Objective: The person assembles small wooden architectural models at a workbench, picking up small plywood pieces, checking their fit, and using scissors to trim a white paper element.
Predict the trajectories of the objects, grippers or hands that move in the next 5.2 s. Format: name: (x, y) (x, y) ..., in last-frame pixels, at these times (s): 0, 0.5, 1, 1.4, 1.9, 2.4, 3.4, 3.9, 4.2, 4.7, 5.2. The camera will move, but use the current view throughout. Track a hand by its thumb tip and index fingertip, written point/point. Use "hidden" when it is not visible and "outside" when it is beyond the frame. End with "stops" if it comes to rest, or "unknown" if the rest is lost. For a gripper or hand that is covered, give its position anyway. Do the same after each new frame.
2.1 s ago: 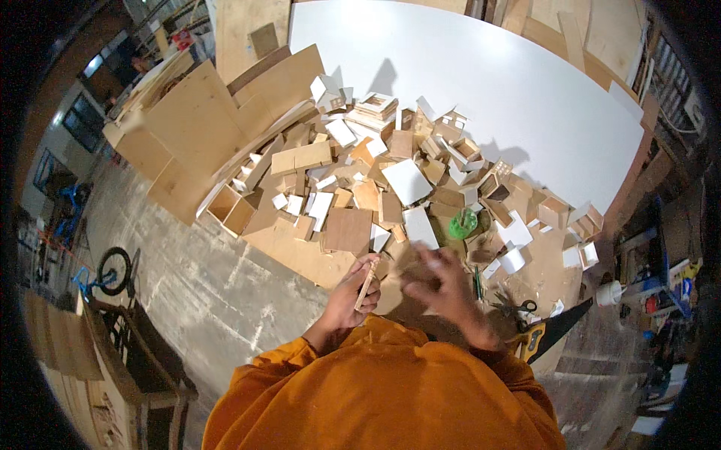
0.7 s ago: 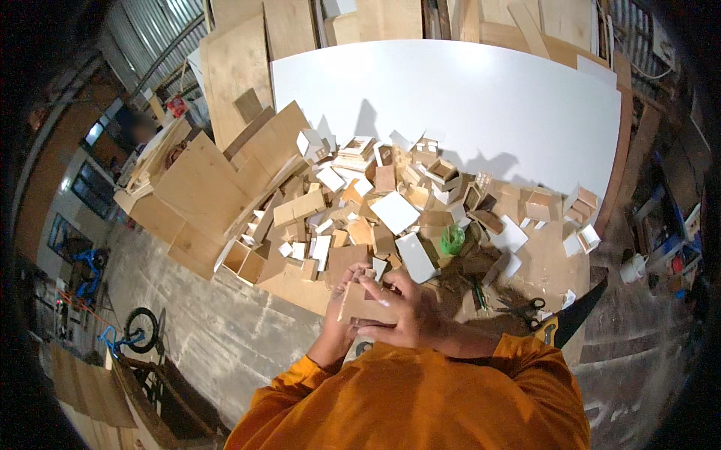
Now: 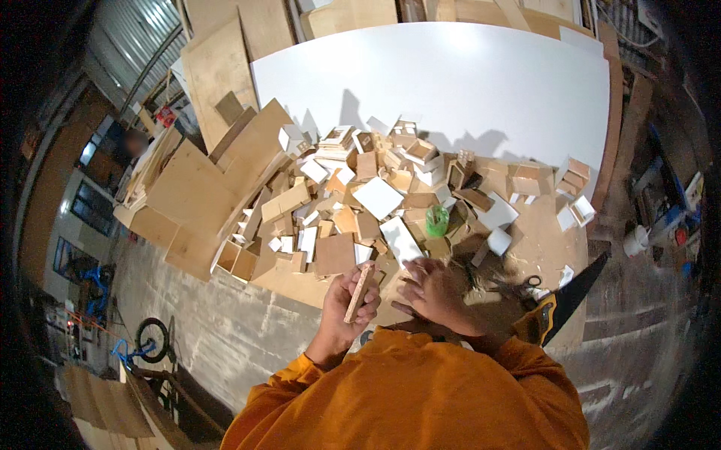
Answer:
small rectangular plywood piece: (358, 292) (402, 322) (423, 323) (413, 323) (354, 358) (317, 394) (310, 425) (313, 426) (319, 421) (332, 390) (367, 350)
black-handled scissors: (518, 287) (518, 287) (518, 287) (509, 286) (425, 357) (356, 420) (337, 432) (332, 427) (338, 423) (364, 384) (387, 347)
left hand: (350, 271)/(370, 269) (408, 301)/(418, 313) (426, 307)/(443, 304) (409, 311)/(426, 307) (351, 352)/(336, 335) (315, 388)/(301, 378) (307, 420)/(289, 408) (311, 421)/(294, 407) (317, 415)/(303, 401) (327, 384)/(315, 370) (359, 332)/(356, 321)
right hand: (402, 293)/(406, 264) (425, 307)/(423, 300) (531, 294)/(526, 281) (525, 297)/(521, 280) (429, 378)/(424, 359) (373, 446)/(363, 426) (347, 446)/(349, 422) (341, 446)/(342, 421) (346, 441)/(344, 415) (365, 406)/(367, 385) (395, 367)/(394, 342)

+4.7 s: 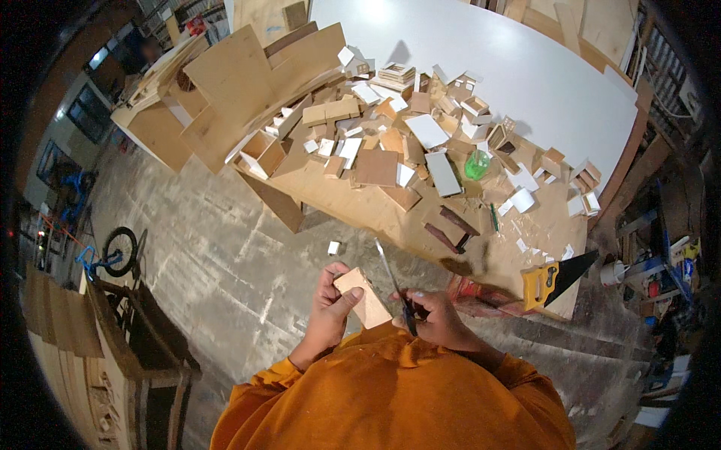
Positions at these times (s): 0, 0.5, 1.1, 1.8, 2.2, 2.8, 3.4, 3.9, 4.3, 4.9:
small rectangular plywood piece: (363, 297) (411, 256) (413, 220) (418, 213) (425, 224) (416, 217) (423, 216) (429, 214) (432, 223) (411, 224)
black-handled scissors: (400, 295) (432, 256) (434, 226) (442, 235) (450, 240) (445, 229) (441, 227) (448, 228) (449, 231) (505, 248)
left hand: (360, 288)/(348, 271) (406, 235)/(405, 224) (423, 216)/(430, 206) (421, 229)/(434, 211) (424, 241)/(439, 231) (406, 199)/(416, 192) (411, 200)/(415, 194) (424, 203)/(428, 196) (423, 211)/(435, 203) (412, 215)/(421, 211)
right hand: (393, 323)/(397, 299) (434, 281)/(436, 255) (426, 250)/(438, 225) (436, 273)/(448, 240) (452, 267)/(456, 240) (437, 261)/(455, 229) (432, 258)/(447, 233) (436, 258)/(453, 231) (440, 261)/(454, 237) (501, 265)/(514, 254)

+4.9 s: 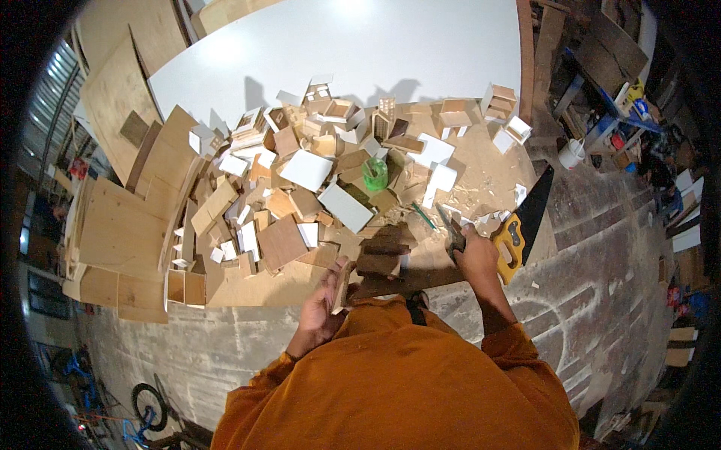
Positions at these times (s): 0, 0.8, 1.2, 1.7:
small rectangular plywood piece: (341, 287) (356, 310) (348, 308) (336, 295)
curled brown sandpaper sheet: (381, 262) (373, 273) (362, 262) (362, 264)
left hand: (334, 283)/(345, 262) (367, 327)/(369, 291) (352, 323)/(359, 289) (333, 294)/(352, 276)
right hand: (457, 251)/(465, 232) (369, 277)/(365, 231) (381, 274)/(376, 229) (381, 267)/(389, 219)

